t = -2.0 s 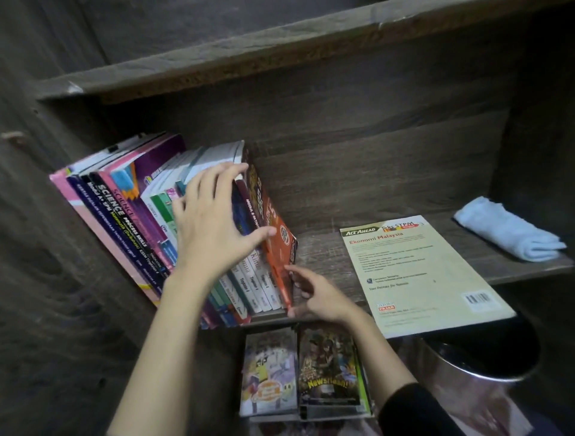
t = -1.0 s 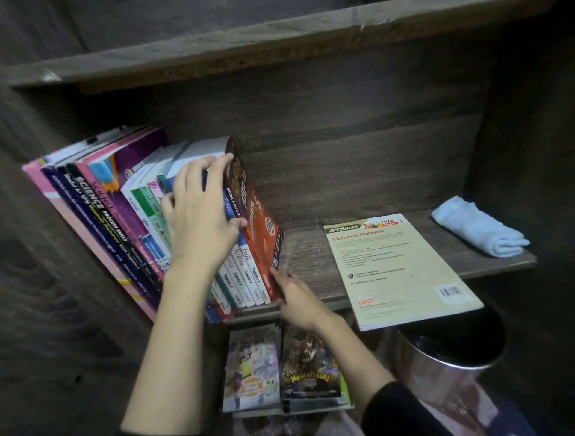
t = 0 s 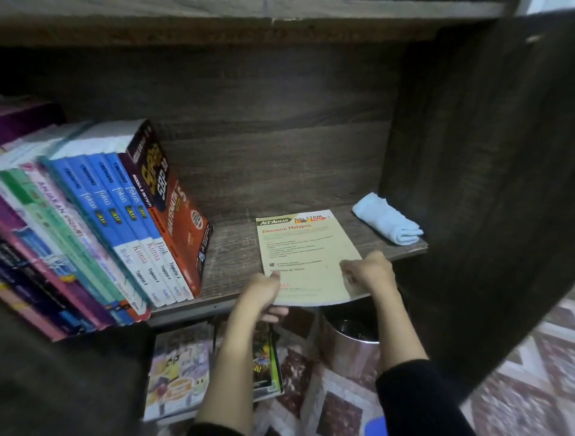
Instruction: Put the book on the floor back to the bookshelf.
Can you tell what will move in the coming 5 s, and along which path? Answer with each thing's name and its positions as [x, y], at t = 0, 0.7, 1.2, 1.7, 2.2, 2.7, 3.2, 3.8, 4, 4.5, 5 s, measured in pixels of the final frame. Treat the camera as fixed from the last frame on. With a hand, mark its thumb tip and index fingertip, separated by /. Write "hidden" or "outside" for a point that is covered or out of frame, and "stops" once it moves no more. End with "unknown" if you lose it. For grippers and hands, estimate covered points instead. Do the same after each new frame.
Ekonomi Malaysia textbook: [308, 255] [302, 236] [233, 152] [170, 204] [176, 219] [178, 221] [180, 218] [181, 217] stops
left hand: [277, 269]/[281, 283] [260, 269]/[268, 276] [236, 84]/[188, 75] [149, 152]/[133, 125] [163, 184]/[141, 153] [175, 204]/[136, 129] [174, 201]/[136, 134] [173, 198]/[136, 131] [174, 198]/[136, 131] [118, 288]/[122, 280] [171, 360]/[167, 354]
right hand: [341, 263]/[360, 265] [327, 239]/[326, 216] [250, 238]/[251, 190] [187, 278]/[184, 229] [176, 302]/[187, 243] [192, 306]/[199, 255] [199, 299]/[201, 255] [198, 295]/[202, 256] [199, 292]/[202, 257] [222, 293]/[226, 309] [244, 352]/[246, 357]

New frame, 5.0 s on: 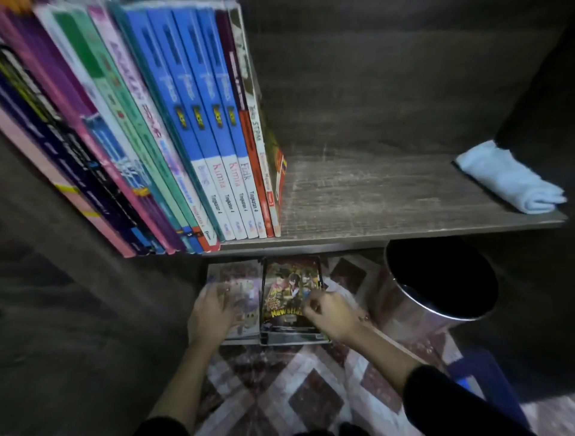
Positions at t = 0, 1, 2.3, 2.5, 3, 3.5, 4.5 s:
pink cartoon comic book: [238, 301] [233, 304] [283, 310] [310, 327] [423, 312] [403, 231] [380, 209]
yellow and black book: hidden hidden [282, 342] [308, 355] [395, 353] hidden hidden
left hand: [230, 294]/[225, 287] [222, 300]/[204, 318] [255, 305]/[256, 311] [281, 308]/[280, 313] [373, 263]/[360, 262] [356, 213]/[340, 232] [346, 204]/[330, 221]
right hand: [304, 301]/[304, 305] [252, 317]/[257, 310] [301, 324]/[302, 321] [341, 339]/[334, 335] [464, 335]/[446, 329] [434, 240]/[431, 238] [390, 257]/[390, 221]

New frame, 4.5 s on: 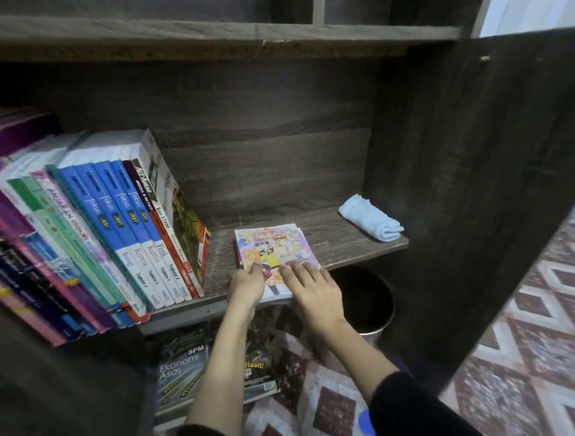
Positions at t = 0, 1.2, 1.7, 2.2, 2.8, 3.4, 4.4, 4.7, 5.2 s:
yellow and black book: hidden [313, 250] [313, 252] [314, 252] [311, 252] [305, 252] [260, 206] [219, 230] [204, 248]
red and black book: hidden [360, 274] [357, 276] hidden hidden [320, 250] stops
left hand: [254, 259]/[248, 274] [299, 260]/[300, 260] [283, 231]/[287, 235] [283, 226]/[273, 237] [284, 250]/[284, 261] [270, 249]/[269, 257] [209, 165]/[209, 154] [229, 191]/[210, 154] [194, 218]/[208, 173]
right hand: [289, 293]/[286, 266] [313, 260]/[314, 262] [311, 260]/[313, 262] [312, 255]/[360, 242] [325, 241]/[350, 238] [309, 248]/[327, 249] [261, 224]/[275, 214] [219, 260]/[226, 234] [205, 289]/[199, 246]

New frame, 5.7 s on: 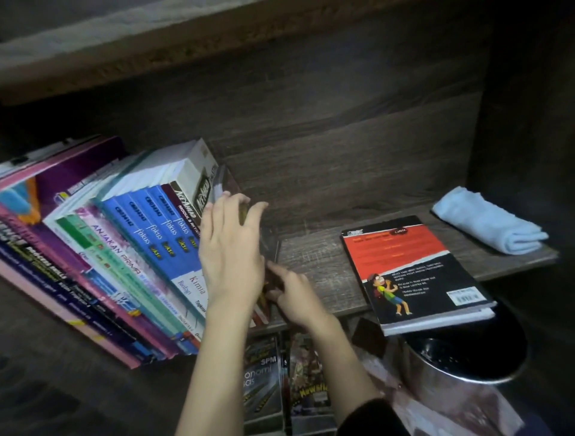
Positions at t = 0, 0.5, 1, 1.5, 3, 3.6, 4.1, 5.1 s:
yellow and black book: [268, 243] [221, 174] [240, 251] stops
red and black book: [413, 271] [413, 271] [401, 272] [404, 272] [256, 242] [263, 241] [261, 236] [257, 234]
left hand: [243, 256]/[257, 211] [252, 235]/[265, 185] [350, 270]/[342, 278] [377, 280]/[362, 289] [260, 245]/[238, 201] [256, 240]/[227, 196] [240, 252]/[216, 202] [276, 247]/[289, 220]
right hand: [270, 291]/[264, 255] [298, 276]/[278, 257] [431, 249]/[445, 243] [429, 265]/[459, 261] [263, 301]/[263, 254] [269, 313]/[270, 265] [272, 304]/[270, 265] [360, 257]/[343, 241]

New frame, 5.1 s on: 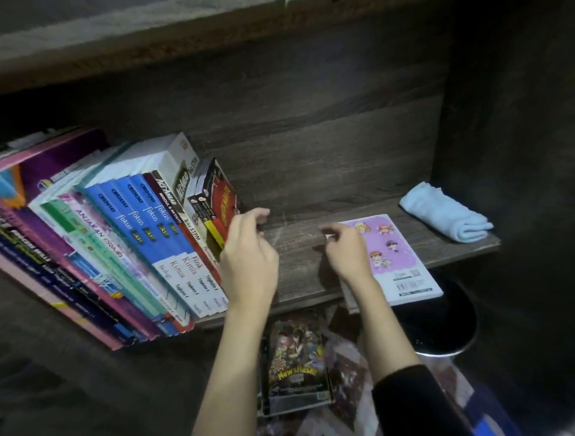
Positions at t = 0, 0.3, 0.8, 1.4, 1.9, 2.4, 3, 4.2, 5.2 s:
pink cartoon comic book: [388, 261] [373, 261] [368, 256] [335, 200] [247, 225] [241, 232] [242, 225] [244, 214] [250, 210]
left hand: [252, 234]/[264, 209] [328, 262]/[318, 269] [332, 257]/[337, 270] [282, 222]/[274, 199] [248, 215]/[222, 168] [231, 228]/[212, 185] [229, 226]/[209, 180] [223, 227]/[205, 185] [225, 245]/[230, 231]
right hand: [332, 245]/[317, 230] [403, 250]/[419, 245] [383, 249]/[396, 262] [343, 224]/[358, 205] [255, 264]/[254, 240] [255, 300]/[252, 253] [253, 285]/[260, 250] [262, 269]/[258, 249] [295, 282]/[289, 282]

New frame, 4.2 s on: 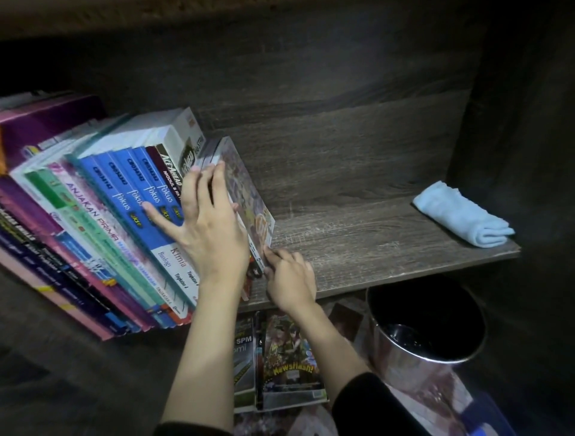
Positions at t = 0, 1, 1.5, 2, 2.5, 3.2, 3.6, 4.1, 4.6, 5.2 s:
book stack with Newsflash comic on top: [290, 360] [290, 360] [290, 360] [293, 355] [296, 356] [310, 368] [310, 368] [315, 361] [351, 388] [412, 396]
left hand: [229, 214]/[213, 167] [235, 235]/[240, 219] [248, 363]/[251, 358] [269, 399]/[262, 400] [261, 384]/[252, 402] [290, 362]/[268, 367] [295, 364]/[272, 368] [300, 350]/[276, 358] [321, 368]/[291, 356] [358, 371]/[314, 348]
right hand: [266, 262]/[262, 241] [304, 279]/[296, 278] [326, 358]/[320, 359] [321, 370]/[322, 383] [310, 361]/[318, 369] [326, 375]/[315, 376] [308, 364]/[313, 356] [311, 354]/[326, 356] [365, 397]/[365, 405] [446, 418]/[440, 411]

